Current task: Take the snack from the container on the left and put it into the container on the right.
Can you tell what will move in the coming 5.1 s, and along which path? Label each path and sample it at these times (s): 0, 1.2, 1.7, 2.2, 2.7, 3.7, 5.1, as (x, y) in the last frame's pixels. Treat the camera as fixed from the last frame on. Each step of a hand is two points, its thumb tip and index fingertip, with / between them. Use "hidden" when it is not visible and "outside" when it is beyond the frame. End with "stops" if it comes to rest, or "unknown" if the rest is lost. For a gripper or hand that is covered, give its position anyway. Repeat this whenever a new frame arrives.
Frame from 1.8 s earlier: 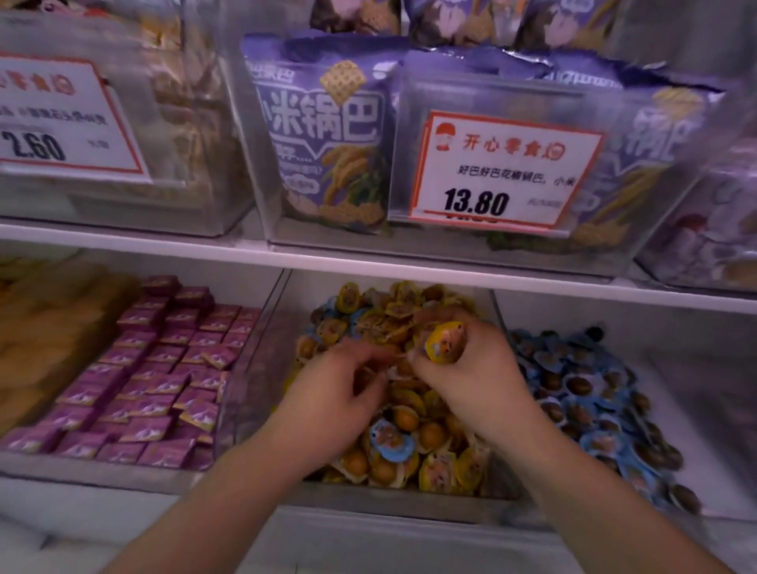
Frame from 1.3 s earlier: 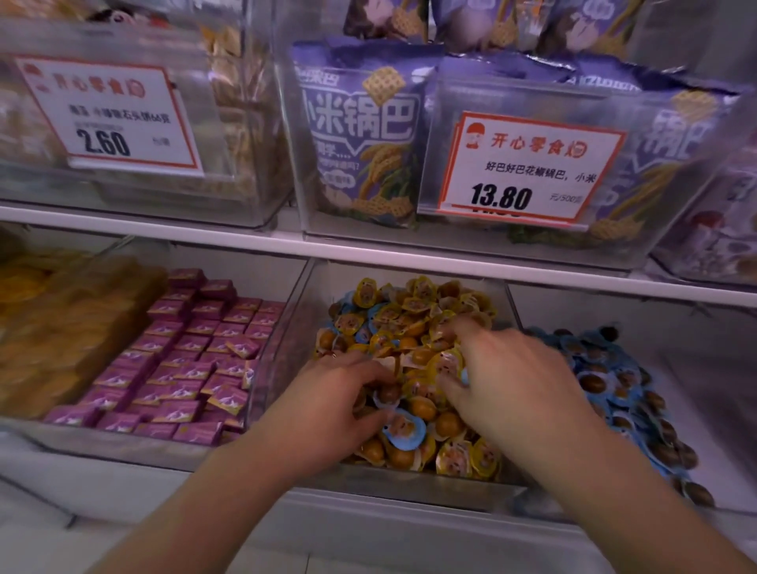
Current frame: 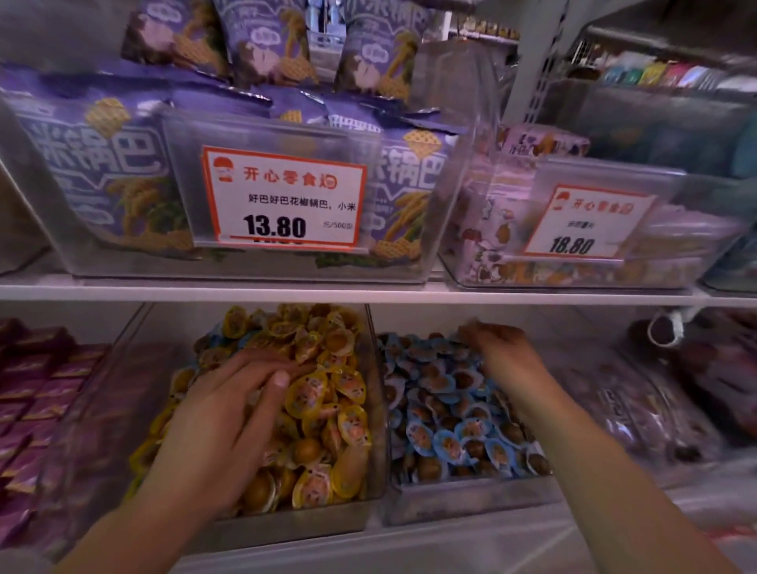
blue egg-shaped snack pack: hidden hidden (221, 339) (291, 370) (309, 352) hidden hidden
left hand: (282, 377)/(300, 372) (114, 396)/(125, 350) (115, 391)/(129, 350) (234, 428)/(253, 376) (215, 440)/(242, 373) (193, 385)/(206, 380) (278, 423)/(280, 391)
right hand: (463, 319)/(455, 336) (193, 383)/(209, 336) (192, 377)/(196, 358) (275, 393)/(256, 376) (294, 358)/(278, 356) (271, 388)/(263, 382) (471, 325)/(456, 355)

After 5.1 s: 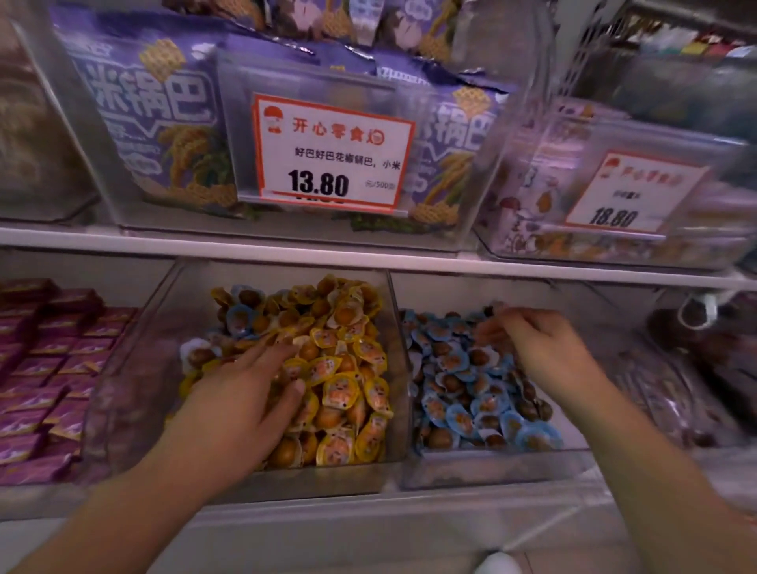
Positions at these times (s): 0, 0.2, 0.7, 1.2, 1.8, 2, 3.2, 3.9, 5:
yellow egg-shaped snack pack: hidden hidden hidden hidden (209, 326) (209, 302) (353, 314) hidden hidden
left hand: (303, 386)/(303, 358) (295, 406)/(306, 387) (107, 370)/(144, 360) (97, 364)/(125, 353) (117, 355)/(138, 344) (116, 347)/(139, 335) (285, 368)/(285, 344) (288, 369)/(282, 340) (244, 336)/(252, 356)
right hand: (495, 301)/(478, 330) (415, 306)/(399, 314) (171, 359)/(198, 331) (196, 364)/(204, 339) (196, 366)/(193, 358) (189, 337)/(189, 325) (315, 330)/(309, 337) (320, 360)/(313, 329) (325, 416)/(341, 406)

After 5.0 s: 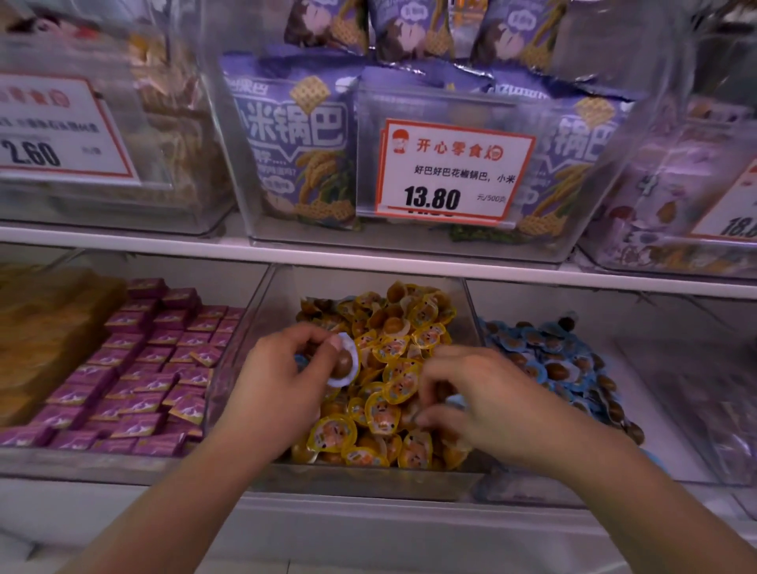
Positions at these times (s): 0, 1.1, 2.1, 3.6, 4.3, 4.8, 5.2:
blue egg-shaped snack pack: (341, 361) (402, 335) hidden hidden hidden hidden hidden
blue egg-shaped snack pack: hidden hidden hidden hidden (311, 293) (353, 338) (389, 337)
left hand: (335, 337)/(342, 357) (381, 331)/(404, 309) (380, 423)/(380, 387) (345, 421)/(336, 385) (336, 406)/(340, 377) (344, 339)/(363, 330) (356, 358)/(373, 346)
right hand: (410, 419)/(426, 411) (379, 334)/(365, 317) (379, 334)/(365, 318) (295, 346)/(306, 328) (319, 322)/(319, 313) (337, 364)/(335, 331) (384, 347)/(376, 349)

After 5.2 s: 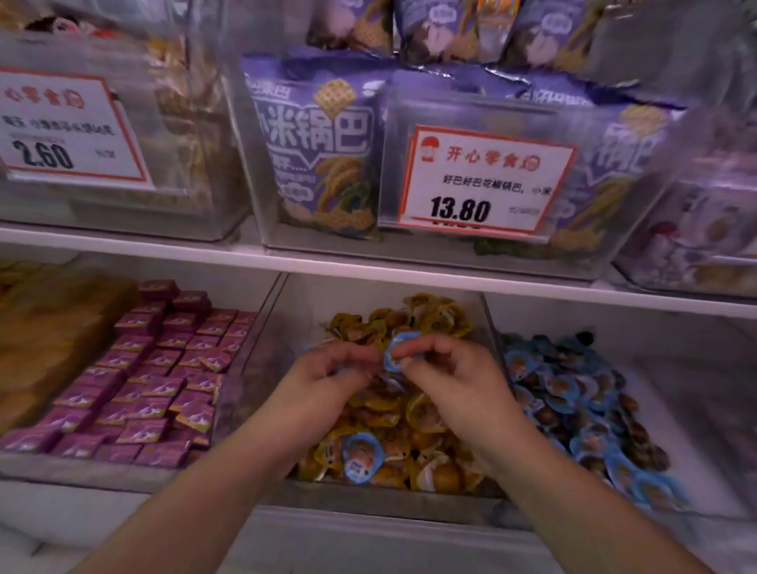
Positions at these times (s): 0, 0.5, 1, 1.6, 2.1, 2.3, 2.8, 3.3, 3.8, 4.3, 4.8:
blue egg-shaped snack pack: (403, 350) (428, 356) (432, 373) (436, 396) (532, 360) (584, 355) hidden hidden hidden hidden hidden
blue egg-shaped snack pack: (362, 457) (362, 457) (352, 424) (387, 362) (496, 350) hidden hidden hidden hidden hidden hidden
left hand: (369, 371)/(387, 359) (319, 367)/(356, 352) (372, 435)/(350, 410) (401, 370)/(389, 353) (500, 412)/(471, 318) (451, 382)/(461, 351) (275, 349)/(292, 325) (261, 380)/(259, 327) (262, 385)/(257, 323) stops
right hand: (398, 360)/(391, 362) (405, 359)/(404, 325) (379, 393)/(393, 383) (419, 359)/(407, 358) (480, 334)/(470, 342) (575, 304)/(562, 312) (506, 339)/(481, 333) (308, 387)/(307, 368) (274, 370)/(275, 351) (297, 383)/(299, 363) (298, 352)/(301, 347)

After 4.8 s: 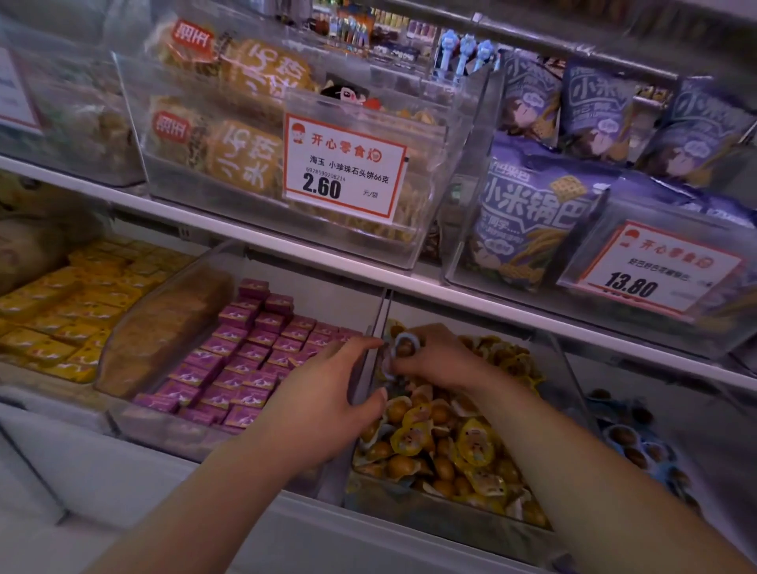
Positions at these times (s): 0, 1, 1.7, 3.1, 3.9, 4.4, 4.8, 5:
blue egg-shaped snack pack: (405, 347) (487, 435) (432, 385) hidden hidden hidden hidden hidden
left hand: (386, 391)/(384, 336) (491, 408)/(488, 382) (428, 363)/(443, 364) (516, 403)/(522, 391) (339, 369)/(360, 357) (326, 353)/(348, 340) (351, 359)/(370, 346) (337, 356)/(357, 346)
right hand: (389, 370)/(392, 366) (496, 401)/(482, 385) (492, 436)/(476, 398) (654, 407)/(645, 423) (385, 477)/(366, 423) (407, 371)/(403, 351) (363, 462)/(363, 433) (400, 414)/(404, 401)

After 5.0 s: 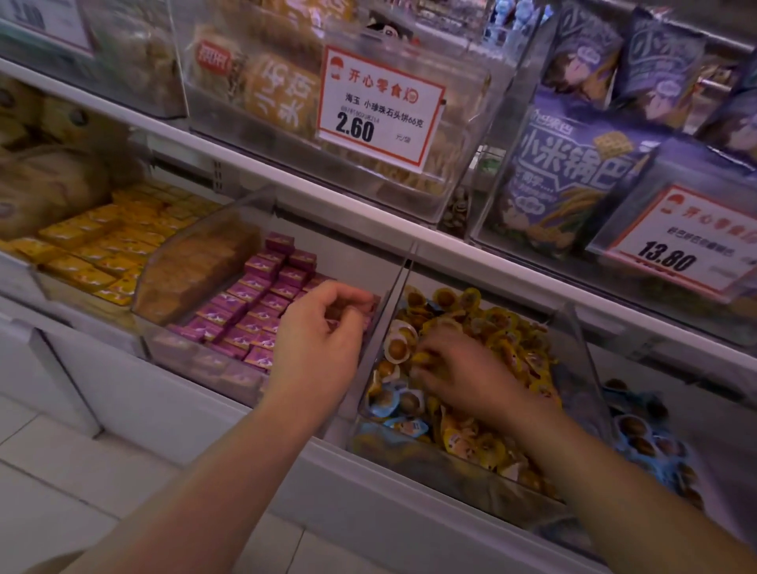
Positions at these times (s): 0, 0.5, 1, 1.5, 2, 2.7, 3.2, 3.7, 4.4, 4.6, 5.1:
handful of blue snack packs: (388, 405) (388, 408) (388, 412) (382, 411) (380, 409) (501, 358) (394, 335) (340, 325) (361, 333) (372, 336) (458, 361)
left hand: (355, 306)/(374, 298) (348, 303)/(370, 293) (348, 304)/(369, 296) (363, 309)/(384, 301) (356, 307)/(379, 300) (475, 345)/(487, 353) (422, 326)/(432, 305) (349, 290)/(371, 291) (372, 296)/(392, 305) (382, 297)/(401, 307) (470, 337)/(485, 343)
right hand: (410, 374)/(414, 363) (384, 421)/(360, 405) (383, 421)/(353, 396) (376, 426)/(363, 415) (366, 406)/(369, 424) (509, 333)/(504, 337) (475, 352)/(457, 347) (433, 406)/(428, 392) (415, 423)/(405, 415) (418, 408)/(412, 407) (518, 387)/(497, 392)

